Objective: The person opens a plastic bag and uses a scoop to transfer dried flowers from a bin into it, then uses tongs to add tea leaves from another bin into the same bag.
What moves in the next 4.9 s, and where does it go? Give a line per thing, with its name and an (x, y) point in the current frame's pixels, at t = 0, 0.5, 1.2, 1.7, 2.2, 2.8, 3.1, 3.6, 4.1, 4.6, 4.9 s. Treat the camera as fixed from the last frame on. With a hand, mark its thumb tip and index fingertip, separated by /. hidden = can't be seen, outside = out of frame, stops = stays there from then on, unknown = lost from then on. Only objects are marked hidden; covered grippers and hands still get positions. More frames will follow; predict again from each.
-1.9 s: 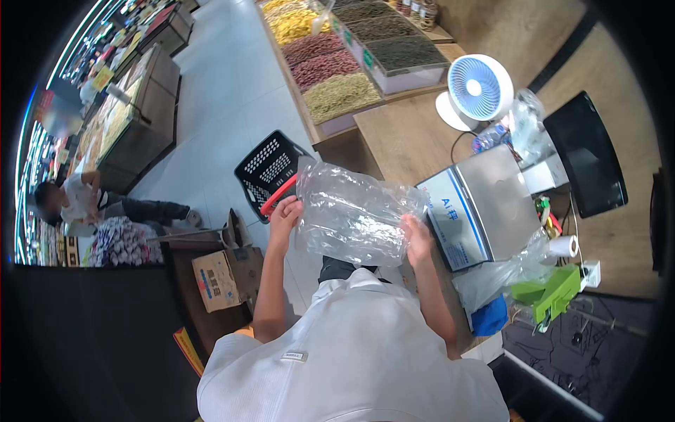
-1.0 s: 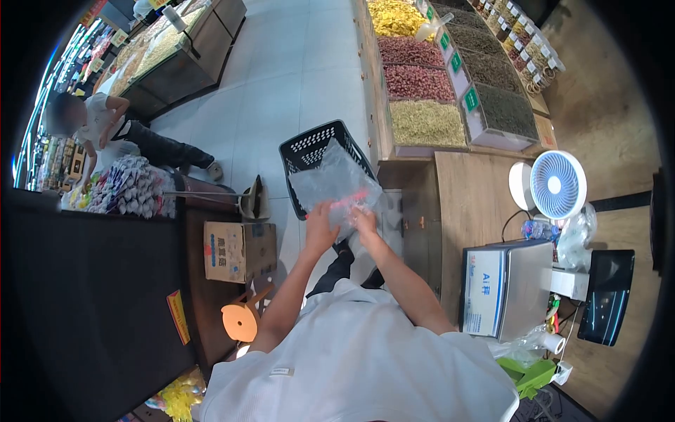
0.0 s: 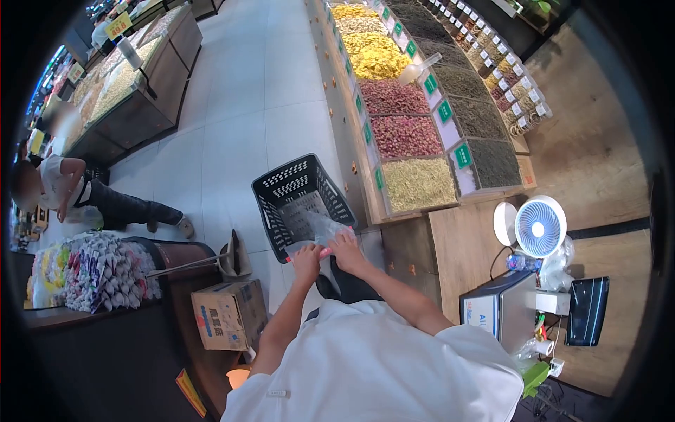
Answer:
clear plastic bag: (321, 231) (309, 193) (290, 146) (283, 126) (285, 102) (290, 84) (292, 76) (302, 66) (349, 102) (372, 227) (398, 267)
black shopping basket with red handle: (303, 207) (294, 174) (284, 134) (281, 116) (281, 96) (288, 80) (288, 75) (285, 65) (288, 84) (292, 113) (297, 129)
left hand: (316, 256)/(322, 248) (300, 215)/(304, 211) (274, 163)/(281, 161) (270, 137)/(274, 137) (269, 113)/(275, 113) (270, 95)/(275, 95) (269, 90)/(272, 89) (272, 71)/(278, 60) (285, 91)/(281, 93) (289, 116)/(282, 116) (292, 136)/(286, 133)
right hand: (338, 254)/(329, 240) (322, 215)/(312, 203) (295, 162)/(291, 151) (289, 139)/(288, 131) (287, 111)/(287, 105) (287, 92)/(288, 90) (287, 82)/(289, 79) (314, 68)/(316, 65) (351, 133)/(361, 127) (346, 286)/(363, 281) (392, 315)/(400, 313)

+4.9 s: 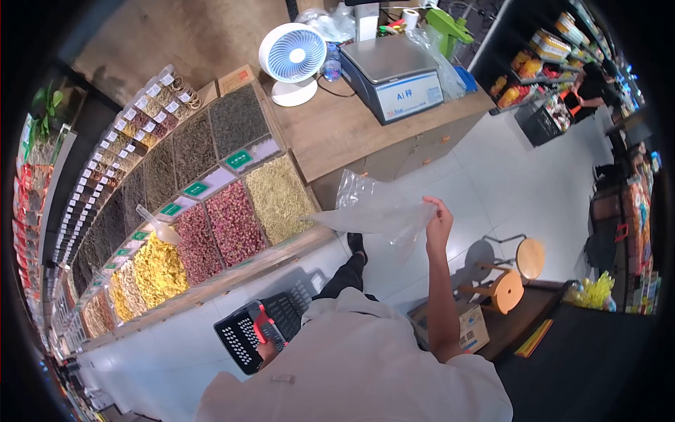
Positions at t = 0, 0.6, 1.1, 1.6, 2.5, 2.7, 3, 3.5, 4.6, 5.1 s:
clear plastic bag: (378, 211) (348, 106) (334, 115) (336, 117) (336, 117) (336, 117) (336, 117) (335, 116) (235, 323) (209, 358)
black shopping basket with red handle: (258, 330) (271, 318) (270, 317) (271, 313) (275, 308) (281, 311) (284, 304) (285, 302) (247, 354) (193, 381)
left hand: (270, 336)/(268, 342) (291, 313)/(293, 320) (289, 309)/(292, 315) (289, 308)/(293, 316) (287, 308)/(290, 315) (287, 309)/(289, 317) (299, 310)/(281, 319) (351, 331)/(334, 346) (281, 354)/(279, 355) (229, 382)/(214, 384)
right hand: (428, 207)/(424, 199) (379, 107)/(375, 95) (367, 145)/(371, 125) (378, 156)/(382, 133) (380, 158)/(380, 136) (381, 157)/(380, 136) (384, 157)/(379, 136) (366, 134)/(371, 125) (207, 327)/(212, 326) (202, 381)/(207, 376)

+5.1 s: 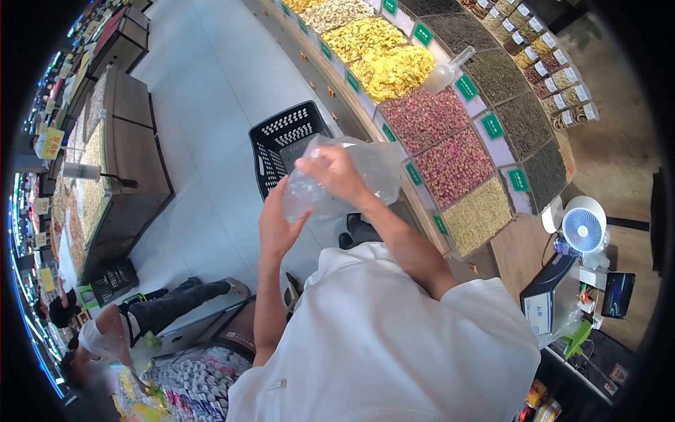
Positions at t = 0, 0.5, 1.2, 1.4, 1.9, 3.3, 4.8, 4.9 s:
clear plastic bag: (343, 177) (199, 175) (245, 121) (268, 108) (302, 107) (297, 99) (276, 59) (272, 56)
black shopping basket with red handle: (289, 146) (297, 136) (288, 127) (285, 123) (285, 123) (274, 80) (261, 47) (260, 45)
clear plastic scoop: (443, 75) (443, 75) (443, 75) (443, 75) (443, 75) (441, 76) (409, 119) (389, 125)
left hand: (304, 205)/(291, 179) (169, 218)/(177, 218) (244, 130)/(251, 129) (269, 118)/(273, 115) (269, 105)/(269, 105) (282, 107)/(280, 114) (260, 64)/(257, 69) (258, 61)/(256, 65)
right hand: (299, 167)/(306, 171) (317, 174)/(318, 161) (295, 171)/(294, 160) (277, 140)/(291, 121) (335, 125)/(339, 128) (455, 60)/(457, 61) (371, 95)/(359, 104) (349, 99)/(336, 107)

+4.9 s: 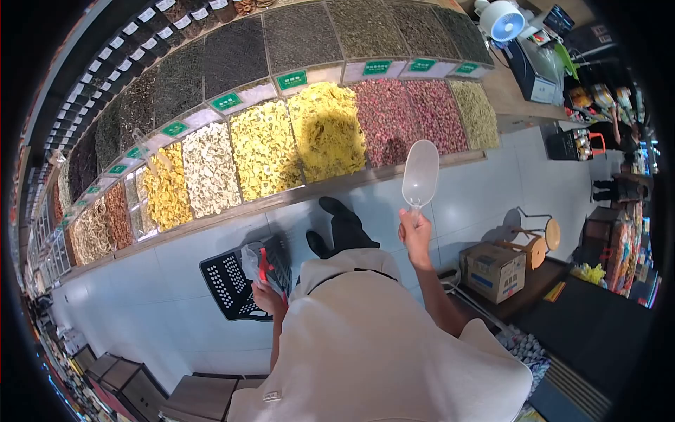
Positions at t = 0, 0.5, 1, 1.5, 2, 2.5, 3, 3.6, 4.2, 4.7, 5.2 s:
clear plastic bag: (255, 264) (241, 271) (242, 275) (237, 272) (234, 271) (242, 274) (277, 271) (315, 288) (350, 290) (383, 282) (392, 278)
black shopping basket with red handle: (243, 277) (239, 290) (234, 299) (228, 305) (226, 298) (231, 280) (255, 279) (282, 285) (324, 301) (364, 294) (385, 272)
clear plastic scoop: (420, 176) (407, 225) (417, 201) (339, 181) (375, 101) (358, 75) (355, 77) stops
left hand: (259, 282)/(261, 284) (239, 286)/(240, 286) (239, 289)/(242, 288) (239, 288)/(239, 287) (239, 287)/(242, 287) (254, 282)/(254, 289) (290, 278)/(290, 285) (333, 291)/(327, 299) (367, 293)/(358, 301) (401, 292)/(391, 295) (409, 296)/(402, 300)
right hand: (401, 210)/(404, 226) (387, 260)/(388, 272) (392, 240)/(391, 248) (341, 229)/(346, 227) (397, 105)/(403, 100) (357, 47)/(368, 44) (349, 42)/(360, 31) (341, 47)/(357, 41) (416, 236)/(411, 231) (396, 293)/(389, 291) (410, 295)/(404, 290)

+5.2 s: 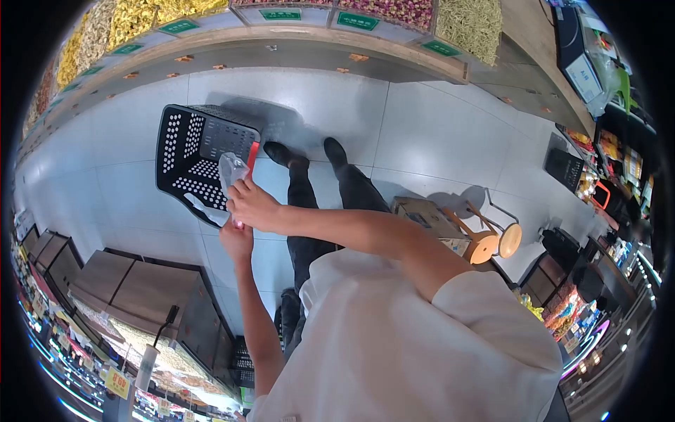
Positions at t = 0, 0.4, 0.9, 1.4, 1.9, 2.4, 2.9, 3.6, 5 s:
clear plastic bag: (230, 177) (219, 166) (205, 171) (173, 169) (150, 169) (132, 166) (113, 167) (88, 171) (65, 162)
black shopping basket with red handle: (206, 160) (213, 161) (185, 155) (147, 156) (126, 156) (113, 148) (97, 153) (76, 162) (58, 153)
left hand: (250, 214)/(242, 215) (238, 208)/(231, 212) (220, 205)/(215, 213) (184, 198)/(178, 205) (160, 193)/(156, 205) (138, 187)/(136, 198) (119, 185)/(116, 194) (93, 184)/(91, 190) (69, 175)/(66, 181)
right hand: (242, 211)/(237, 200) (234, 210)/(230, 203) (217, 204)/(219, 201) (187, 198)/(188, 194) (162, 191)/(160, 187) (143, 184)/(143, 182) (120, 181)/(121, 179) (94, 177)/(94, 175) (67, 170)/(68, 168)

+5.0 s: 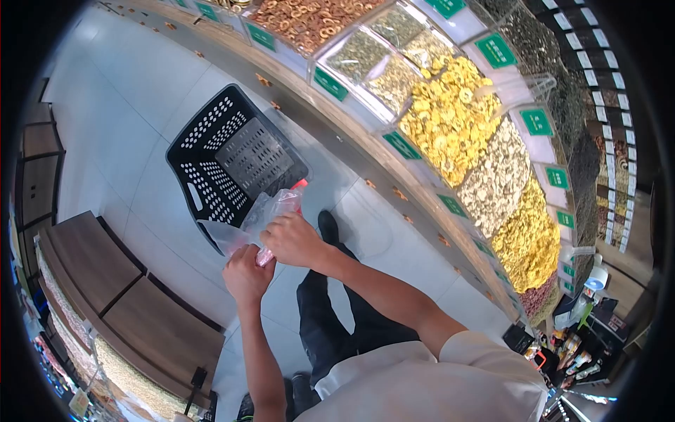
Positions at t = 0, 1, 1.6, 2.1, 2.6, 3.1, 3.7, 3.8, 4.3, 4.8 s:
clear plastic bag: (262, 215) (188, 142) (162, 120) (145, 98) (128, 75) (118, 62) (110, 54) (111, 55) (116, 51) (122, 40)
black shopping basket with red handle: (237, 165) (169, 107) (151, 87) (138, 68) (120, 57) (112, 48) (105, 43) stops
left hand: (270, 256)/(257, 260) (194, 174)/(180, 180) (168, 144)/(156, 151) (150, 117)/(139, 121) (133, 83)/(124, 89) (123, 66)/(116, 72) (113, 58)/(108, 62) (115, 60)/(110, 64) (119, 57)/(120, 57) (110, 53)/(117, 60)
right hand: (271, 244)/(273, 241) (200, 169)/(200, 164) (172, 138)/(173, 132) (158, 111)/(158, 104) (140, 78)/(140, 73) (126, 62)/(128, 55) (119, 54)/(120, 48) (123, 56)/(121, 51) (186, 121)/(195, 125) (186, 296)/(190, 297)

